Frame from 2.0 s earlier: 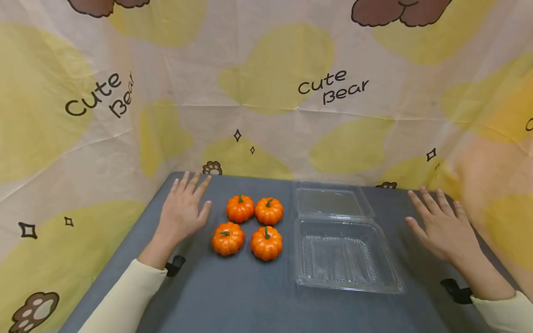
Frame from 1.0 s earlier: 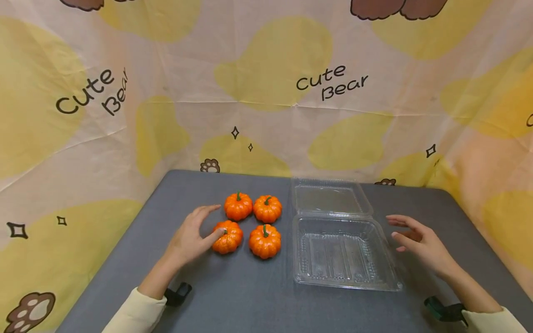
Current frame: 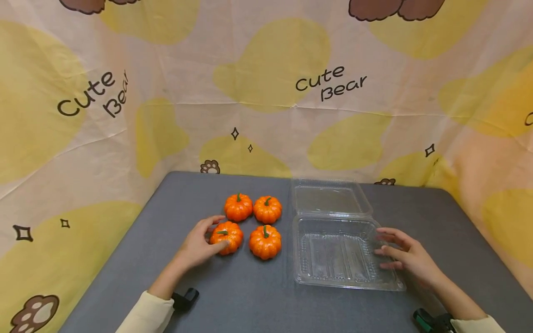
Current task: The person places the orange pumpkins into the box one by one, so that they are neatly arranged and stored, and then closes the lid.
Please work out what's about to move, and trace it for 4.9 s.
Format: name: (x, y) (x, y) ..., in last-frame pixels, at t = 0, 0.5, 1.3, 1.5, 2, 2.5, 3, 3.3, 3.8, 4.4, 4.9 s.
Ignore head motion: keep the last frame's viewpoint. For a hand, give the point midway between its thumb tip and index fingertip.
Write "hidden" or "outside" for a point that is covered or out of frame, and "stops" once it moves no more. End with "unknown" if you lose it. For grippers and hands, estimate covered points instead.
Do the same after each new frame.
small orange pumpkin: (227, 238) (226, 239) (227, 227) (234, 224) (253, 222) (273, 223) (295, 229) (306, 234) (322, 238) (344, 249) (357, 257)
left hand: (223, 231) (222, 234) (222, 222) (229, 220) (249, 218) (270, 220) (292, 226) (303, 231) (320, 236) (345, 249) (358, 255)

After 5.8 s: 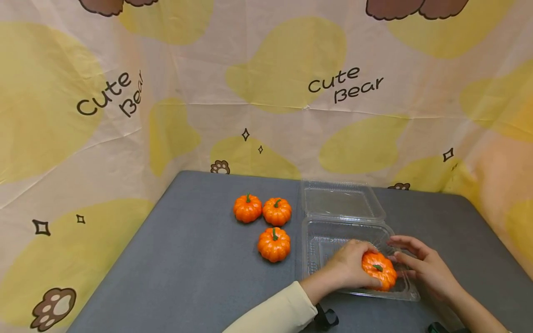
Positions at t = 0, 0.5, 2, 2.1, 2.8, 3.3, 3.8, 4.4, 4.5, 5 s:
left hand: (378, 270) (378, 270) (333, 251) (327, 248) (289, 230) (271, 231) (270, 238) stops

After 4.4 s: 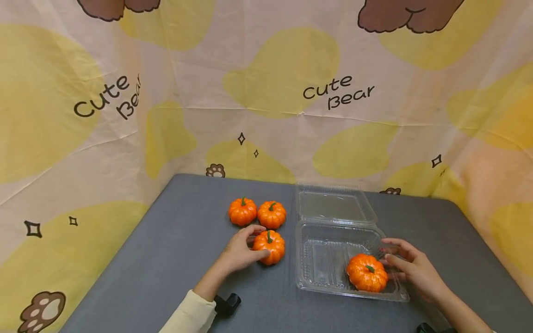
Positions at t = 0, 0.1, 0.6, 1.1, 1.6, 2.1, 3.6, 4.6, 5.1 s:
small orange pumpkin: (269, 247) (269, 248) (270, 247) (276, 239) (301, 240) (321, 247) (330, 267) stops
left hand: (265, 242) (265, 243) (265, 241) (271, 234) (296, 235) (317, 243) (328, 265) (327, 259) (313, 236)

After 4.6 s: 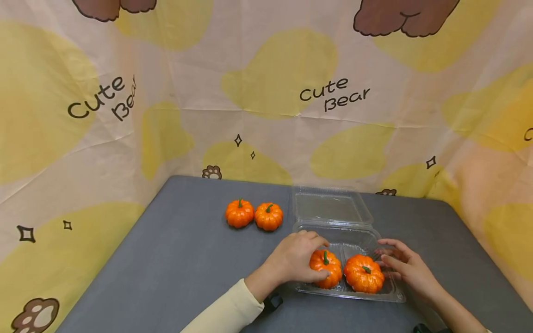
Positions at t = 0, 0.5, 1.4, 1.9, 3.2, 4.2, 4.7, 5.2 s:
small orange pumpkin: (240, 214) (240, 214) (240, 214) (240, 214) (243, 214) (243, 211) (246, 207) (265, 201)
left hand: (324, 260) (310, 237) (269, 209) (244, 199) (235, 206) (232, 205) (235, 200) (253, 195)

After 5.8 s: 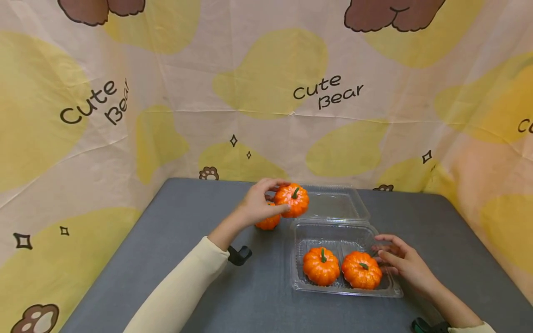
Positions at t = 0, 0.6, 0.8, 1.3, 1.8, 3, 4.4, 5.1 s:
small orange pumpkin: (291, 201) (323, 212) (330, 220) (340, 228) (348, 236) (351, 235) (349, 238) (346, 239)
left hand: (287, 196) (322, 210) (329, 216) (340, 227) (348, 237) (350, 233) (349, 239) (350, 230)

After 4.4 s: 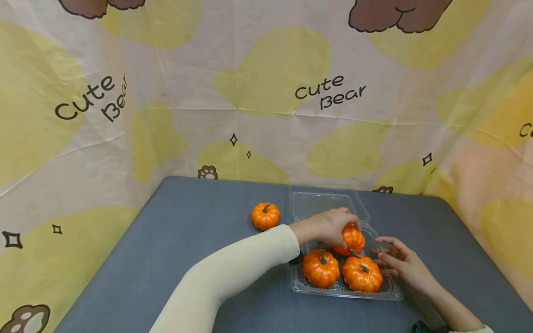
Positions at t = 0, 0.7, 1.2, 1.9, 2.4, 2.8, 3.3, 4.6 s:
left hand: (350, 241) (352, 232) (338, 215) (310, 193) (290, 187) (276, 187) (264, 192) (261, 211)

